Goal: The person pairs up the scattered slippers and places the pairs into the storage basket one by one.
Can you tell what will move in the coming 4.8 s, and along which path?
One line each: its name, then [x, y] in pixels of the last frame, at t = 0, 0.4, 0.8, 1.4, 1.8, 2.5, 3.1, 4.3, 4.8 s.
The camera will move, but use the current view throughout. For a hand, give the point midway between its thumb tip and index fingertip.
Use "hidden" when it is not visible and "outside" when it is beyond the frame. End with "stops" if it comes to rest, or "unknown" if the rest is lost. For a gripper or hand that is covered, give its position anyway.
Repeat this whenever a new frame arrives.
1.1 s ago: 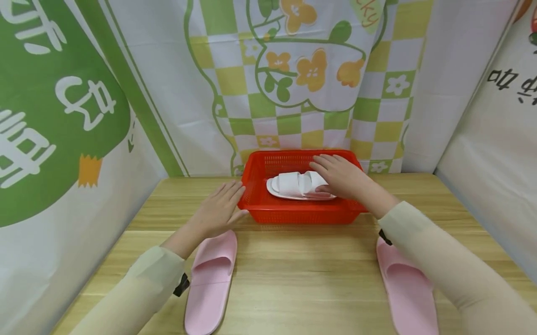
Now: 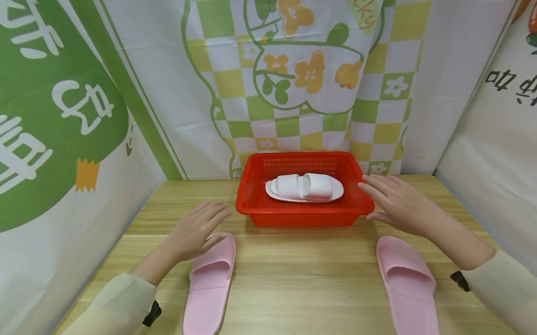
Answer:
pink slipper: [209, 287] [209, 287] [209, 287] [209, 287] [209, 287] [209, 284] [210, 284] [217, 280] [224, 275]
pink slipper: [409, 293] [409, 293] [409, 293] [409, 293] [409, 293] [408, 291] [408, 292] [391, 280] [386, 274]
left hand: [224, 221] [214, 233] [208, 244] [211, 257] [214, 259] [217, 254] [219, 253] [222, 248] [226, 244]
right hand: [353, 199] [370, 204] [387, 213] [399, 247] [397, 256] [385, 259] [384, 257] [373, 250] [370, 241]

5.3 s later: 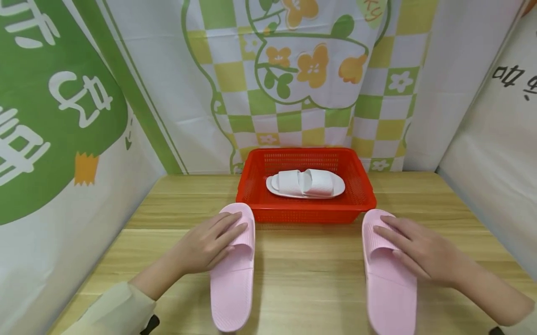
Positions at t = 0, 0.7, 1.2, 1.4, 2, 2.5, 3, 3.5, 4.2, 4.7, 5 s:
pink slipper: [232, 266] [251, 252] [263, 242] [267, 237] [278, 230] [279, 231] [277, 230] [278, 222] stops
pink slipper: [390, 273] [371, 250] [355, 232] [350, 227] [339, 219] [330, 217] [324, 218] [316, 224] [314, 226] [314, 231] [316, 225]
left hand: [234, 235] [250, 223] [258, 211] [260, 205] [266, 195] [268, 194] stops
right hand: [374, 238] [365, 218] [354, 202] [351, 197] [345, 188] [340, 187] [334, 187] [323, 192] [317, 198] [318, 203] [323, 197]

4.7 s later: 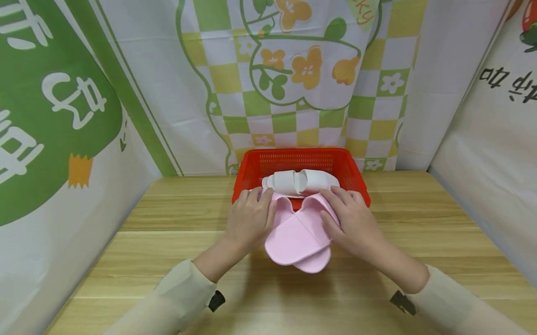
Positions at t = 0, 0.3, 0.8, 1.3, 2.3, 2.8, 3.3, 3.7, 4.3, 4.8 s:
pink slipper: [310, 230] [312, 223] [314, 218] [309, 217] [315, 224] [316, 227] [316, 226] [315, 225] [312, 222] [308, 218]
right hand: [313, 202] [318, 196] [319, 192] [310, 208] [325, 213] [327, 216] [326, 221] [324, 220] [323, 218] [319, 217]

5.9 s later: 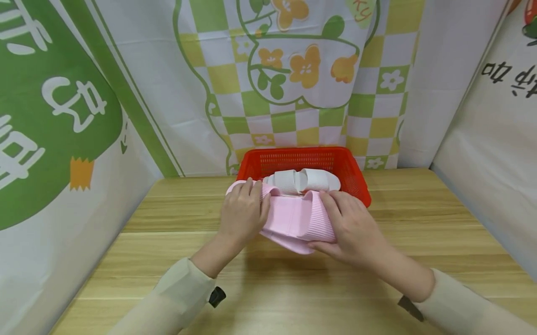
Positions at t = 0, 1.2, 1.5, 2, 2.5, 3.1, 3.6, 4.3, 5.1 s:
pink slipper: [268, 212] [268, 210] [268, 211] [271, 209] [273, 207] [276, 205] [279, 204] stops
pink slipper: [302, 217] [299, 213] [299, 213] stops
left hand: [257, 188] [258, 188] [259, 189] [262, 187] [262, 186] [264, 187] [266, 191] [265, 191] [268, 198]
right hand: [306, 218] [294, 212] [294, 213] [292, 212] [288, 211] [282, 209] stops

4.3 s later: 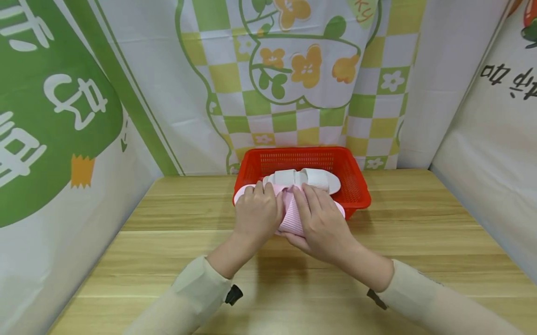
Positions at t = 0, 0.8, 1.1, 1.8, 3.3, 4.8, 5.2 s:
pink slipper: [280, 205] [282, 205] [282, 205] [282, 206] [297, 187] [299, 172] [299, 167]
pink slipper: [294, 211] [296, 212] [297, 211] [300, 209] [320, 187] [320, 172] [319, 166]
left hand: [266, 190] [269, 197] [270, 197] [271, 198] [256, 187] [240, 197] [238, 197]
right hand: [280, 209] [280, 211] [281, 210] [284, 209] [306, 185] [307, 171] [306, 167]

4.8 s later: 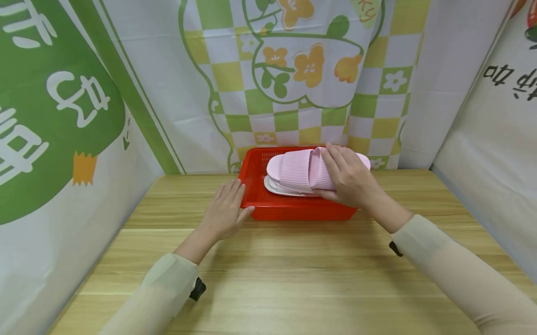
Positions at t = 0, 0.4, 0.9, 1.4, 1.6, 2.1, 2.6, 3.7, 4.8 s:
pink slipper: [301, 171] [301, 166] [294, 167] [291, 175] [291, 178] [290, 182] [291, 183] [291, 187] [291, 189]
pink slipper: [322, 171] [321, 165] [313, 167] [307, 173] [307, 176] [306, 179] [307, 181] [307, 184] [307, 186]
right hand: [309, 170] [309, 166] [300, 166] [294, 171] [294, 173] [292, 176] [293, 178] [294, 178] [294, 183]

